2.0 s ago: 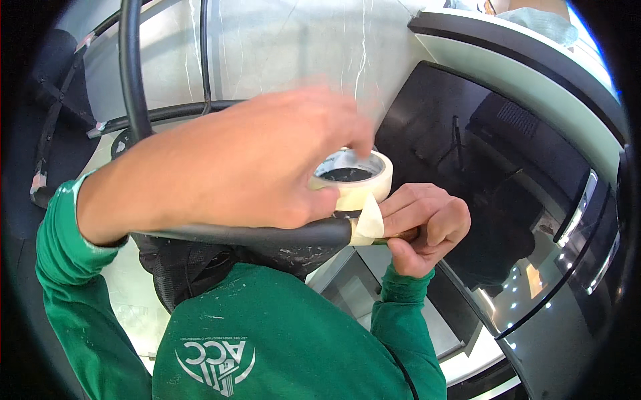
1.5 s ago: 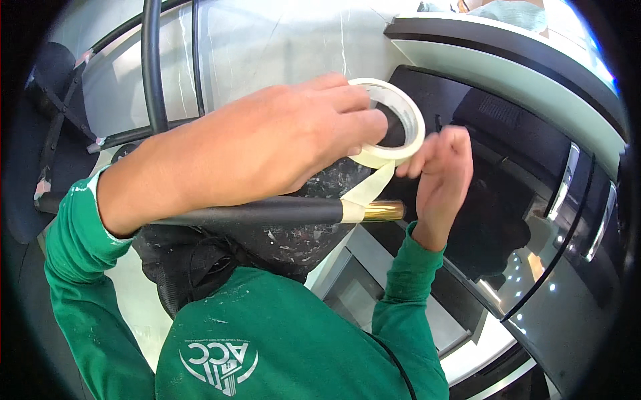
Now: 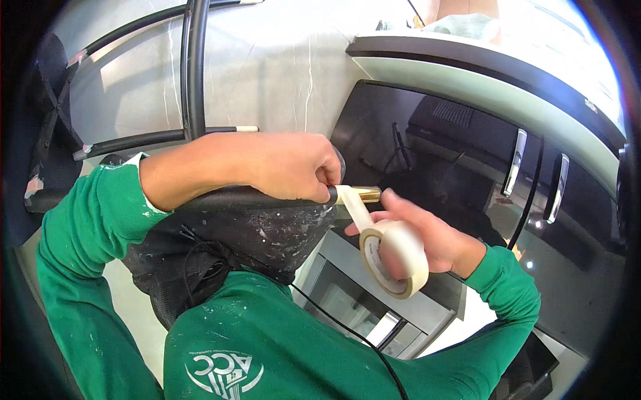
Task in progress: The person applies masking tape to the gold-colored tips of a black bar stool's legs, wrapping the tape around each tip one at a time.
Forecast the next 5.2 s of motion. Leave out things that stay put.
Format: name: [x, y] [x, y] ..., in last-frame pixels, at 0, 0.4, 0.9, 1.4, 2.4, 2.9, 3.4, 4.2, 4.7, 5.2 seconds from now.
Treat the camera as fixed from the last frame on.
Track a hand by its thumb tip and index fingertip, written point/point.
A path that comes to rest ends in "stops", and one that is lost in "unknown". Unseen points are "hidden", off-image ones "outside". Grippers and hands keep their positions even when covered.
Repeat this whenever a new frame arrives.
masking tape roll: [394, 259] [371, 235] [389, 215] [385, 250] [375, 240] [373, 231] [369, 262] [354, 268] [349, 265] [332, 245]
right hand: [381, 192]/[351, 234] [361, 201]/[356, 223] [360, 151]/[367, 185] [363, 191]/[359, 215] [360, 171]/[356, 200] [367, 163]/[360, 186] [360, 194]/[353, 222] [349, 215]/[336, 240] [350, 216]/[335, 242] [337, 216]/[321, 233]

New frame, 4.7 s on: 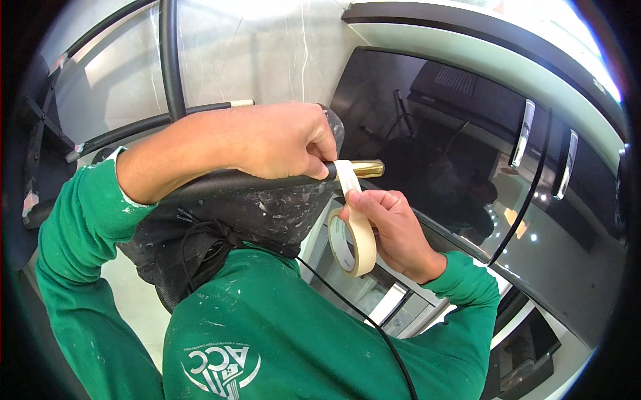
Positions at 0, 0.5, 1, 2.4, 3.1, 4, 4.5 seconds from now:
masking tape roll: [353, 241] [335, 220] [320, 198] [323, 153] [327, 110] [363, 94] [377, 196]
black bar stool with gold tips: [142, 126] [138, 129] [131, 100] [221, 129] [208, 119] [92, 111] [90, 102]
left hand: [319, 174]/[328, 164] [317, 171]/[330, 159] [314, 167]/[327, 153] [296, 145]/[297, 114] [296, 141]/[287, 124] [317, 153]/[313, 138] [317, 131]/[315, 134]
right hand: [353, 189]/[338, 217] [339, 189]/[323, 207] [322, 179]/[310, 187] [309, 158]/[305, 149] [305, 122]/[306, 109] [361, 110]/[347, 86] [363, 213]/[377, 202]

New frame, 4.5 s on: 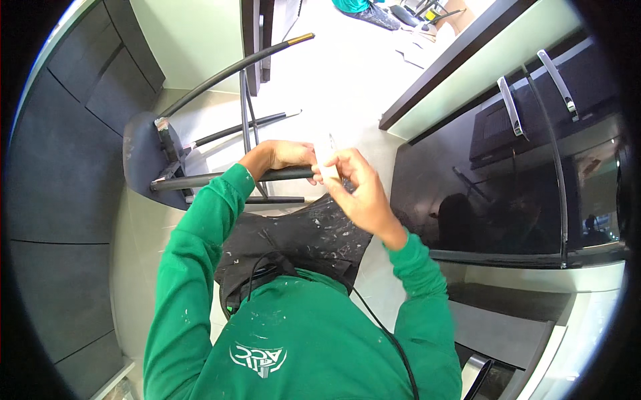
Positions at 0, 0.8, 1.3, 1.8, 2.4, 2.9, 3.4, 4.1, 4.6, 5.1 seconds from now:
masking tape roll: [327, 160] [331, 199] [327, 188] [331, 158] [343, 138] [352, 179] [346, 203] [342, 147] [344, 140] [347, 190]
black bar stool with gold tips: [220, 135] [248, 136] [254, 139] [236, 134] [223, 133] [224, 134] [254, 133] [246, 133] [227, 134] [230, 133]
left hand: [324, 167]/[328, 173] [334, 180]/[324, 176] [327, 177]/[315, 165] [332, 178]/[314, 170] [336, 184]/[318, 173] [333, 185]/[328, 171] [332, 180]/[322, 170] [331, 182]/[309, 171] [335, 182]/[319, 170] [331, 181]/[333, 167]
right hand: [329, 178]/[328, 164] [329, 204]/[336, 198] [332, 184]/[321, 176] [329, 150]/[327, 152] [343, 132]/[341, 135] [352, 199]/[350, 194] [347, 225]/[350, 220] [341, 133]/[334, 138] [346, 149]/[344, 138] [344, 217]/[355, 205]

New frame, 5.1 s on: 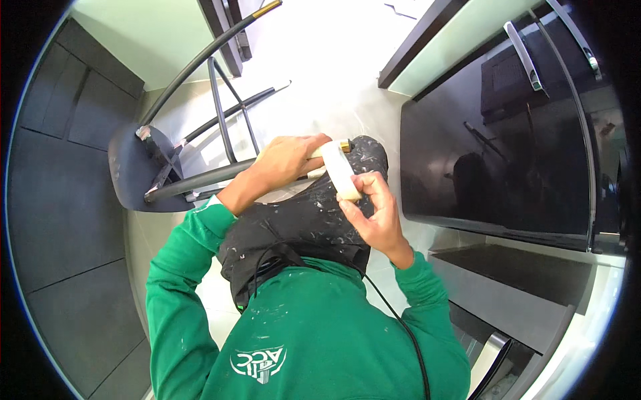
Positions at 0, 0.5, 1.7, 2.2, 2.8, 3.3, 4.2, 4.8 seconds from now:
masking tape roll: [342, 171] [345, 183] [335, 104] [351, 162] [348, 195] [345, 183] [344, 180] [346, 176]
left hand: [324, 160]/[325, 143] [331, 161]/[319, 147] [333, 146]/[336, 146] [327, 154]/[332, 150] [331, 146]/[325, 148] [328, 141]/[323, 143] stops
right hand: [342, 203]/[353, 187] [347, 198]/[346, 195] [328, 92]/[323, 95] [358, 179]/[353, 179] [351, 178]/[343, 164] [341, 165]/[341, 166] [341, 157]/[342, 162] [342, 154]/[343, 158]

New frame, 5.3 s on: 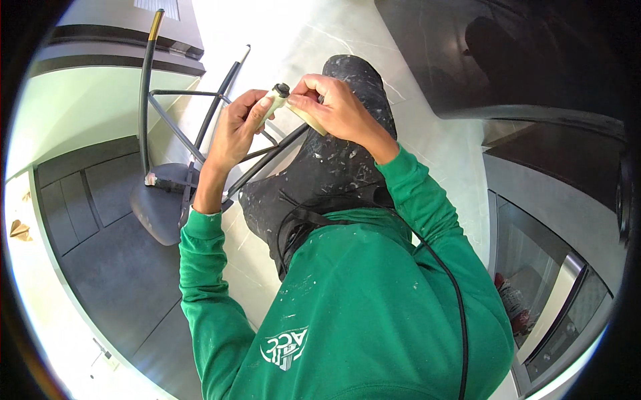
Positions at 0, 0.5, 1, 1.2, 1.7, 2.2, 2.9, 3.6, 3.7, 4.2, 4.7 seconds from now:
masking tape roll: [309, 116] [303, 114] [302, 110] [298, 112] [289, 91] [282, 98] [268, 98] [261, 104] [259, 100] [278, 87] [276, 85]
black bar stool with gold tips: [195, 152] [195, 152] [197, 144] [196, 145] [197, 134] [200, 146] stops
left hand: [269, 100]/[274, 99] [273, 102]/[276, 102] [289, 104]/[266, 101] [292, 103]/[265, 99] [284, 95]/[276, 103] [263, 101]/[269, 107] [255, 98]/[254, 112] [248, 99]/[252, 108] [253, 94]/[255, 102] [272, 81]/[269, 95] [269, 82]/[267, 91]
right hand: [290, 100]/[297, 100] [286, 99]/[291, 99] [287, 99]/[263, 85] [285, 86]/[260, 87] [278, 80]/[267, 80] [267, 79]/[262, 74] [299, 131]/[283, 115] [303, 133]/[282, 110] [304, 133]/[283, 111] [300, 128]/[290, 106] [294, 134]/[288, 112]

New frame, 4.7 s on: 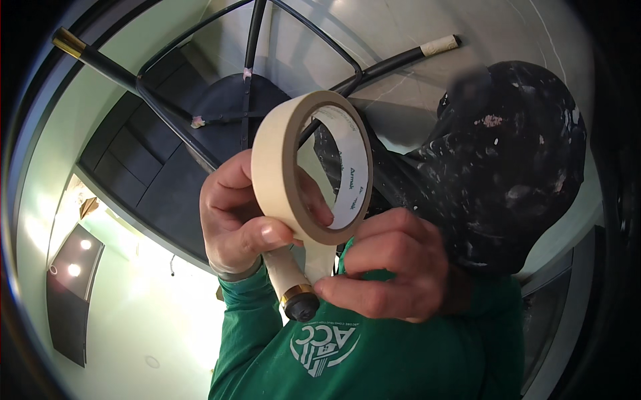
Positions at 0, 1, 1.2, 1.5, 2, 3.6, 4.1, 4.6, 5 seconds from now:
masking tape roll: [311, 168] [260, 167] [257, 166] [251, 170] [211, 224] [191, 245] [189, 235] [179, 242] [169, 259]
left hand: [272, 257]/[292, 169] [213, 277]/[230, 210] [207, 280]/[226, 207] [204, 281]/[228, 200] [212, 295]/[242, 203] [203, 309]/[228, 253] [196, 292]/[229, 237] [188, 311]/[221, 238] [180, 329]/[210, 247]
right hand: [338, 286]/[323, 290] [340, 271]/[328, 268] [337, 284]/[323, 279] [349, 284]/[325, 286] [306, 262]/[296, 196] [318, 316]/[328, 317] [319, 311]/[332, 313] [314, 317]/[324, 313] [318, 319]/[325, 315]

